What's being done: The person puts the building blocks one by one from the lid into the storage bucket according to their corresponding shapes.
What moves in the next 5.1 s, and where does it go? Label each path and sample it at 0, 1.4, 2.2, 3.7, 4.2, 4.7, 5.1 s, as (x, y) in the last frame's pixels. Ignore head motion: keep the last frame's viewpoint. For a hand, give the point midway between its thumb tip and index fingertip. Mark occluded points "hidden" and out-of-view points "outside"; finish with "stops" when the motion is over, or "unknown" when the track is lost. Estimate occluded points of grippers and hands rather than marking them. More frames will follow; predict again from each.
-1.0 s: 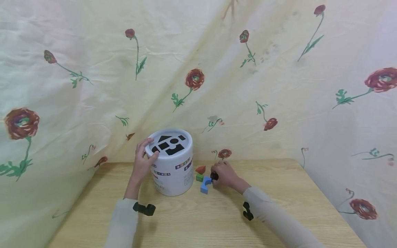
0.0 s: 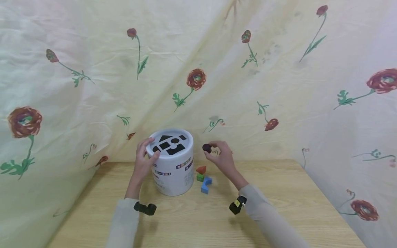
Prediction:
dark purple cylinder block: (207, 148) (176, 135) (173, 139) hidden hidden hidden hidden
right hand: (213, 149) (182, 135) (182, 137) (186, 139) (196, 142) (207, 158) (208, 178)

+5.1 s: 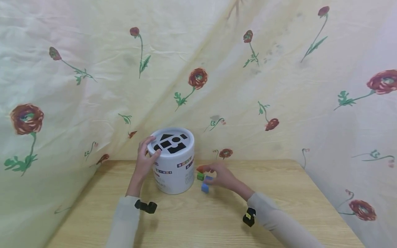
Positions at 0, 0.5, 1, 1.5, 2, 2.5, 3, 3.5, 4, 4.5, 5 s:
blue arch block: (205, 185) (206, 183) (206, 183) (207, 181) (210, 169) (208, 154) (188, 143) (180, 142) (177, 142) (178, 143) (180, 144)
right hand: (209, 177) (214, 184) (214, 186) (215, 182) (215, 169) (214, 154) (193, 144) (183, 143) stops

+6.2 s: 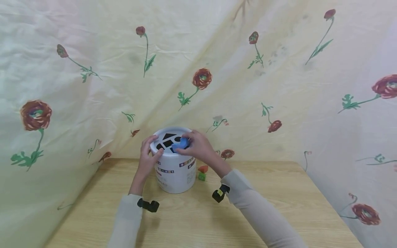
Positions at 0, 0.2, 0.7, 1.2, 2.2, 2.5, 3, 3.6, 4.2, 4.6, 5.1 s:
right hand: (185, 144) (186, 144) (186, 144) (185, 144) (185, 143) (185, 143) (185, 143) (185, 143) (185, 143) (193, 144) (205, 154)

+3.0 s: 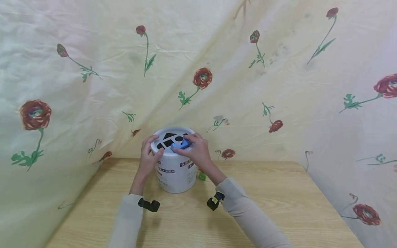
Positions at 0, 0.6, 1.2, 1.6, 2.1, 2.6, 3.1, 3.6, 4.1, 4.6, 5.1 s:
right hand: (185, 143) (186, 143) (186, 143) (193, 143) (206, 153) (208, 171) (209, 176) (207, 177) (207, 177) (208, 177) (209, 171)

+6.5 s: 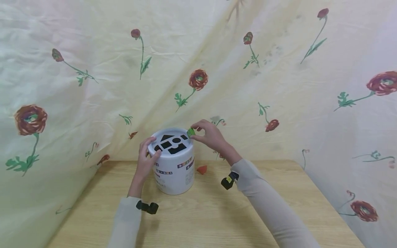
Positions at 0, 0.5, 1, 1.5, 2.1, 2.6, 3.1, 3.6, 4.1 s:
green cube block: (191, 132) (187, 132) (185, 133) (185, 134) (182, 147) hidden hidden hidden hidden
right hand: (197, 133) (193, 132) (192, 134) (191, 134) (191, 134) (191, 134) (195, 134) (205, 140) (210, 157)

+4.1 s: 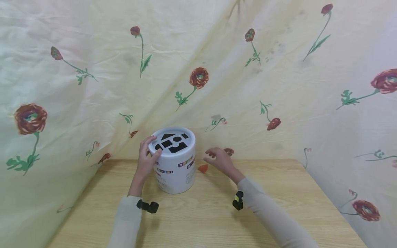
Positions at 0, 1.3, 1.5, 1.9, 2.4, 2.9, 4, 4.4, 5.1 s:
red triangle block: (203, 169) (206, 171) (206, 171) (206, 171) (204, 171) (204, 174) (207, 164) (206, 152) (190, 136)

